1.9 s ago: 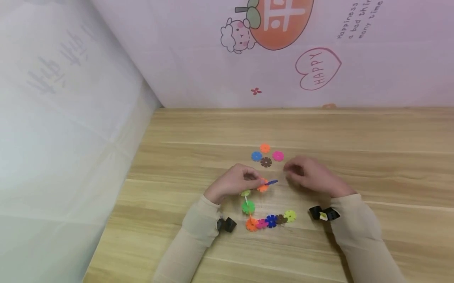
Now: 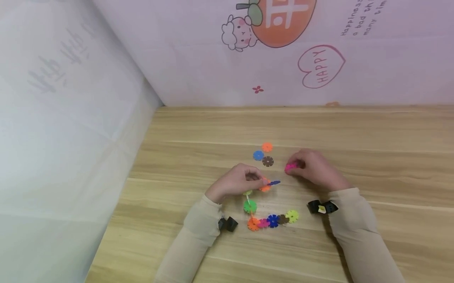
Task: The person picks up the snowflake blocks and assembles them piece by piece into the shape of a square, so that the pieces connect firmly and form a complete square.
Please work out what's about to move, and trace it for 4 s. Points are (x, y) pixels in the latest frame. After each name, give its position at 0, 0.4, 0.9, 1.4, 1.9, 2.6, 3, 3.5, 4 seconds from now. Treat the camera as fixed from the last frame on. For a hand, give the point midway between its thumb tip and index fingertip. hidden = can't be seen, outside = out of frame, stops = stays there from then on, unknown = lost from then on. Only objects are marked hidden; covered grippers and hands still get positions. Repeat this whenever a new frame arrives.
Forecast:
multicolored snowflake block assembly: (250, 207) (250, 206) (249, 206) (249, 206) (249, 205) (247, 210) (249, 221) (261, 229) (258, 229)
pink snowflake block: (290, 167) (286, 176) (286, 179) (285, 183) (283, 183) (277, 185) (271, 186) (266, 184) (251, 184)
left hand: (271, 185) (273, 185) (274, 184) (275, 185) (276, 186) (274, 187) (275, 186) (271, 185) (256, 185)
right hand: (291, 171) (290, 177) (290, 180) (288, 183) (287, 183) (279, 183) (274, 181) (273, 175) (277, 162)

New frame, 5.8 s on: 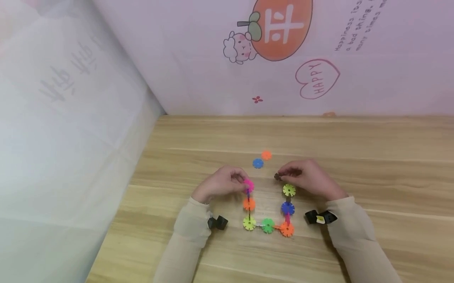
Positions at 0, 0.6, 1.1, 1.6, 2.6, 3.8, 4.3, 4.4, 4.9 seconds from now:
multicolored snowflake block assembly: (267, 226) (274, 221) (276, 222) (277, 223) (273, 222) (263, 218) stops
brown snowflake block: (277, 176) (269, 182) (266, 185) (266, 186) (260, 184) (251, 182) stops
orange snowflake block: (266, 156) (266, 156) (266, 156) (266, 156) (266, 156) (264, 156) (264, 157) (265, 157) (277, 163)
right hand: (284, 177) (276, 185) (273, 187) (270, 189) (270, 183) (269, 155) (269, 156) (269, 157) (279, 163)

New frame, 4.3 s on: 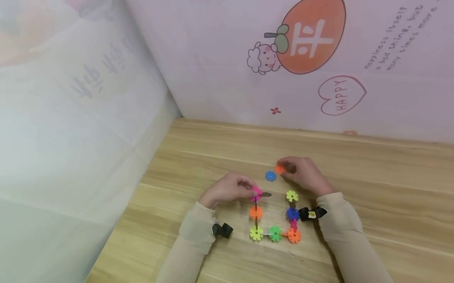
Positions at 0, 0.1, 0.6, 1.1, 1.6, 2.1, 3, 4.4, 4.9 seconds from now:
multicolored snowflake block assembly: (275, 233) (275, 233) (277, 235) (280, 238) (280, 239) (281, 240) (284, 240) (283, 243) (280, 237)
pink snowflake block: (256, 193) (256, 193) (260, 193) (262, 195) (263, 196) (265, 197) (266, 197) (251, 208) (248, 208)
brown snowflake block: (266, 194) (266, 194) (269, 195) (272, 197) (274, 198) (275, 199) (274, 199) hidden hidden
orange snowflake block: (279, 169) (281, 169) (293, 177) (296, 187) (289, 198) (286, 199) (284, 199) (268, 202) (265, 200)
left hand: (262, 195) (262, 194) (266, 195) (270, 198) stops
right hand: (284, 169) (285, 169) (294, 176) (301, 188) (294, 196) (290, 196) (287, 197) (286, 175) (275, 174)

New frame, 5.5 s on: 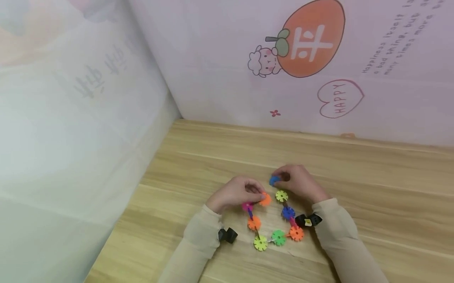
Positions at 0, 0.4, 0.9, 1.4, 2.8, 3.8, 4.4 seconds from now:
light blue snowflake block: (275, 180) (277, 185) (279, 196) (277, 198) (277, 197) (278, 200) (278, 201)
right hand: (278, 181) (281, 186) (282, 199) (283, 200) (292, 190) (293, 195) (294, 195)

